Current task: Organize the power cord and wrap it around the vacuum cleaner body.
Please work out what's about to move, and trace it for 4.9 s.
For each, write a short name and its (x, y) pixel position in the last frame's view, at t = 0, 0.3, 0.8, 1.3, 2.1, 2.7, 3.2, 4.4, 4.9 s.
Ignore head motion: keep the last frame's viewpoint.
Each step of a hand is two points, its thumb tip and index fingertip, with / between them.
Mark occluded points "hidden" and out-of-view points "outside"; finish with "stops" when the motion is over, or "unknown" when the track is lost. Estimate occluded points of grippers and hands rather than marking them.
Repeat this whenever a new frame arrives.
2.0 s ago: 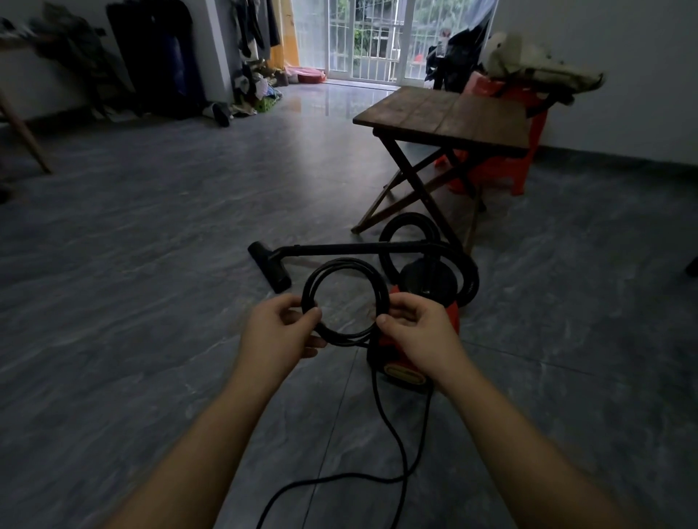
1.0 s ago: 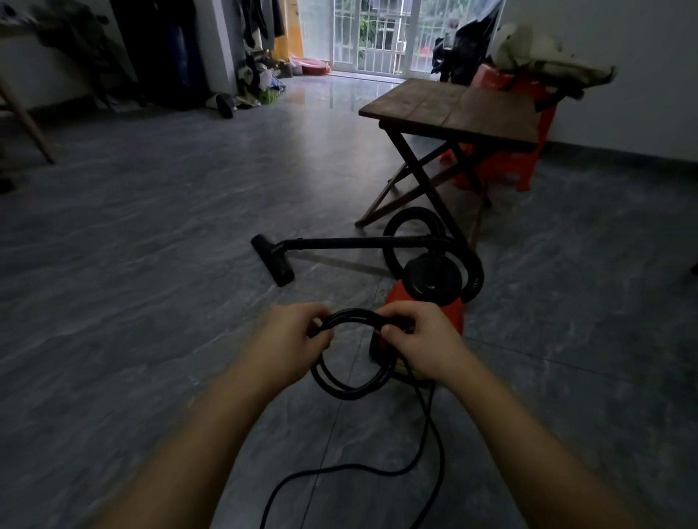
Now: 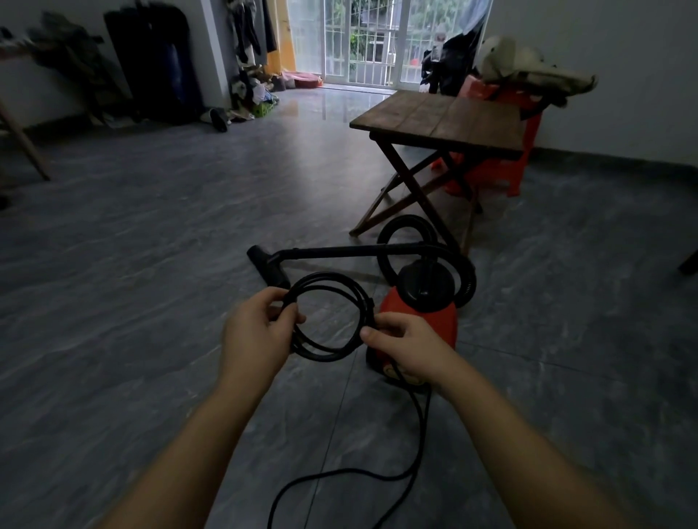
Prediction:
black power cord: (327, 317) (339, 328) (349, 338) (357, 371) (345, 347) (352, 352) (345, 329) (345, 340) (360, 357)
left hand: (291, 304)/(297, 298) (307, 313)/(313, 310) (318, 326)/(324, 330) (347, 346)/(334, 286) (332, 317)/(323, 324) (332, 322)/(324, 335) (318, 311)/(318, 320) (324, 319)/(336, 313) (349, 342)/(352, 333)
right hand: (359, 328)/(363, 313) (367, 325)/(362, 318) (380, 326)/(372, 326) (375, 340)/(365, 343) (370, 326)/(362, 323) (367, 325)/(361, 313) (367, 326)/(365, 318) (377, 320)/(366, 311) (375, 322)/(362, 318)

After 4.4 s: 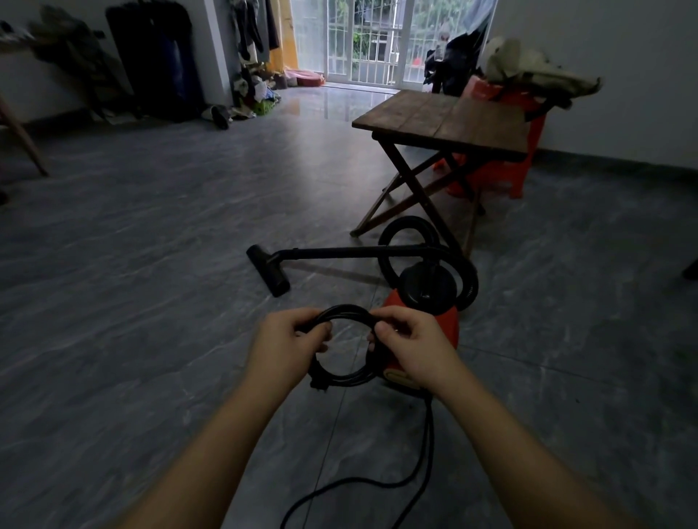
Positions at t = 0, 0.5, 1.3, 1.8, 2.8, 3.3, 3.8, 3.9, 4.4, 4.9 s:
black power cord: (345, 346) (361, 363) (361, 325) (362, 323) (373, 362) (354, 317) (364, 320) (365, 324) (367, 349) (358, 354)
left hand: (324, 323)/(336, 318) (349, 347)/(352, 338) (331, 315)/(338, 315) (332, 313)/(342, 317) (348, 350)/(350, 353) (325, 318)/(330, 321) (341, 326)/(341, 327) (343, 326)/(339, 325) (339, 343)/(343, 345) (330, 350)/(337, 345)
right hand: (378, 325)/(367, 316) (376, 328)/(363, 323) (395, 313)/(391, 302) (397, 310)/(393, 295) (386, 329)/(373, 318) (398, 306)/(391, 291) (404, 299)/(391, 288) (404, 302)/(389, 292) (394, 313)/(378, 306) (386, 320)/(371, 309)

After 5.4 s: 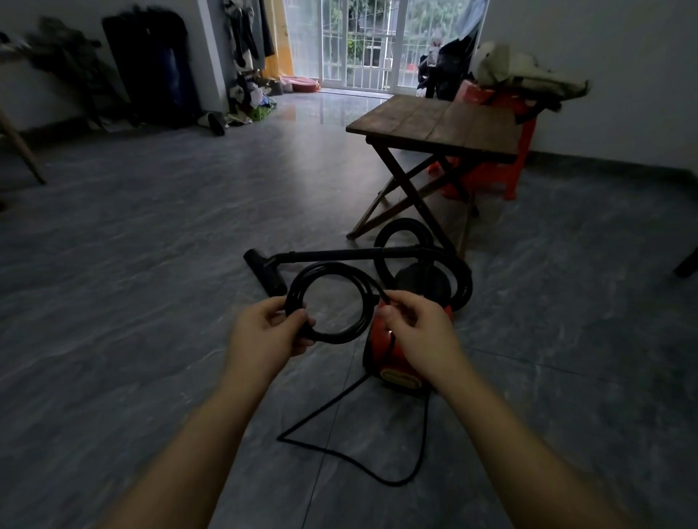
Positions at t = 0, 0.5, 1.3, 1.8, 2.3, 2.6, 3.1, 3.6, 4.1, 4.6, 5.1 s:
black power cord: (330, 303) (341, 303) (348, 303) (346, 310) (358, 371) (360, 372) (359, 354) (341, 300) (353, 304) (350, 316) (357, 362)
left hand: (300, 312)/(306, 307) (313, 313)/(319, 309) (327, 322)/(333, 317) (328, 325)/(331, 320) (334, 340)/(322, 296) (342, 363)/(337, 334) (339, 343)/(336, 340) (310, 303)/(311, 307) (328, 319)/(334, 324) (326, 328)/(329, 331) (337, 345)/(335, 324)
right hand: (384, 306)/(382, 289) (380, 310)/(381, 292) (388, 302)/(385, 281) (385, 306)/(383, 286) (379, 340)/(363, 327) (376, 337)/(356, 330) (373, 318)/(363, 315) (381, 310)/(376, 300) (395, 296)/(388, 288) (384, 304)/(379, 296) (371, 329)/(364, 331)

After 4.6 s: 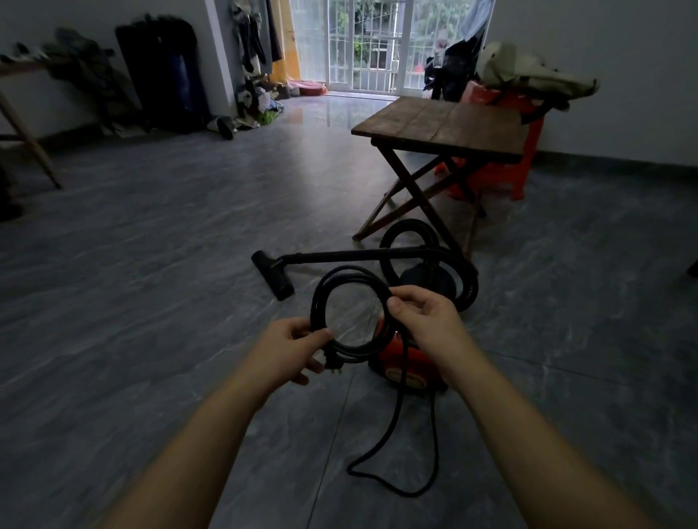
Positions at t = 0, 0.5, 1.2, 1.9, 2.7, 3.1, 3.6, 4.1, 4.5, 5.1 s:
black power cord: (353, 314) (361, 360) (390, 359) (364, 297) (364, 295) (365, 299) (356, 301) (360, 308) (369, 338) (353, 356)
left hand: (330, 326)/(333, 329) (341, 342)/(339, 322) (368, 353)/(368, 356) (335, 307)/(344, 314) (338, 307)/(346, 313) (339, 309)/(346, 318) (331, 312)/(339, 322) (342, 323)/(344, 335) (337, 320)/(324, 323) (338, 332)/(331, 341)
right hand: (387, 302)/(382, 295) (374, 327)/(367, 329) (395, 312)/(382, 309) (404, 292)/(391, 287) (408, 296)/(407, 297) (414, 290)/(405, 295) (400, 297)/(399, 276) (382, 301)/(391, 275) (387, 312)/(379, 290) (364, 316)/(356, 302)

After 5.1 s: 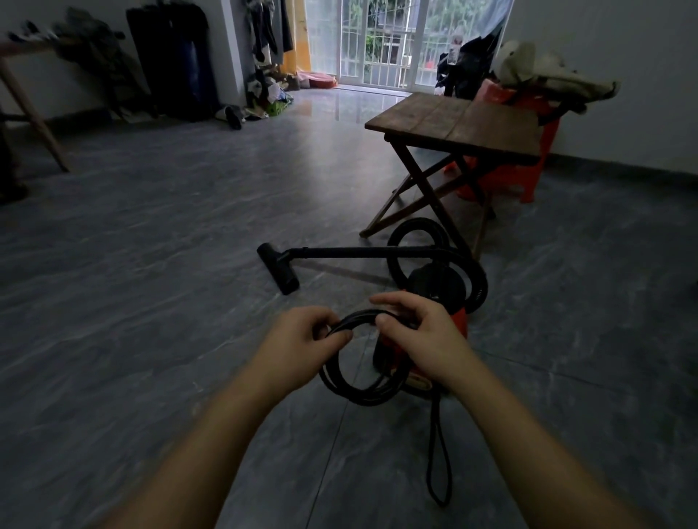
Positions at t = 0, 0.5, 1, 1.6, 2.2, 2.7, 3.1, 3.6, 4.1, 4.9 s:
black power cord: (365, 357) (363, 355) (370, 370) (356, 328) (367, 345) (375, 359) (374, 352) (361, 312) (384, 345) (370, 327)
left hand: (351, 331)/(343, 340) (345, 329)/(341, 338) (362, 342)/(357, 348) (336, 307)/(337, 316) (347, 333)/(343, 338) (359, 350)/(350, 334) (354, 334)/(350, 341) (333, 303)/(334, 321) (359, 328)/(355, 340) (349, 312)/(345, 329)
right hand: (379, 316)/(371, 301) (390, 322)/(379, 315) (383, 327)/(369, 321) (401, 299)/(380, 312) (395, 313)/(382, 307) (384, 327)/(368, 325) (387, 310)/(373, 305) (399, 302)/(388, 294) (406, 307)/(393, 297) (405, 306)/(393, 303)

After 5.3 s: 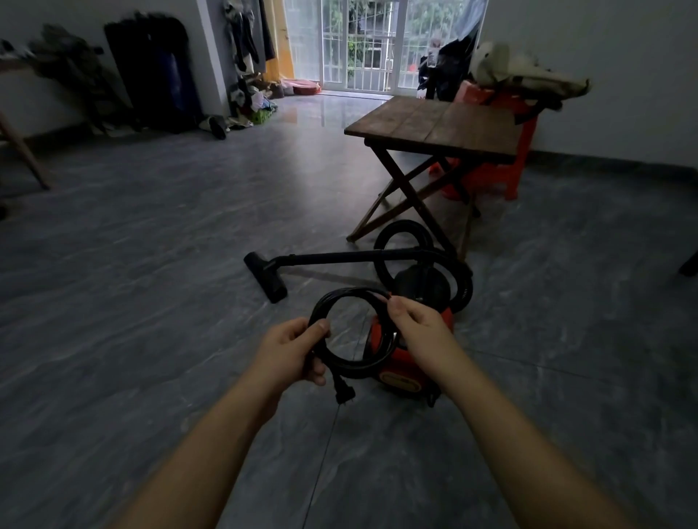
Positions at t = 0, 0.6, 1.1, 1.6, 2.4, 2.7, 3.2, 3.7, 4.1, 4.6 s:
black power cord: (352, 333) (355, 335) (369, 351) (372, 373) (375, 365) (403, 371) (436, 362) (436, 326) (418, 362) (408, 391)
left hand: (327, 320)/(333, 336) (330, 324)/(335, 337) (350, 349)/(341, 343) (358, 355)/(347, 361) (348, 348)/(347, 361) (381, 360)/(375, 362) (415, 340)/(409, 352) (419, 303)/(412, 314) (400, 352)/(386, 356) (392, 374)/(385, 370)
right hand: (388, 296)/(370, 299) (389, 313)/(378, 316) (389, 320)/(380, 317) (378, 332)/(372, 328) (400, 332)/(385, 325) (424, 337)/(408, 333) (458, 333)/(448, 323) (458, 305)/(448, 294) (437, 338)/(427, 334) (432, 377)/(429, 376)

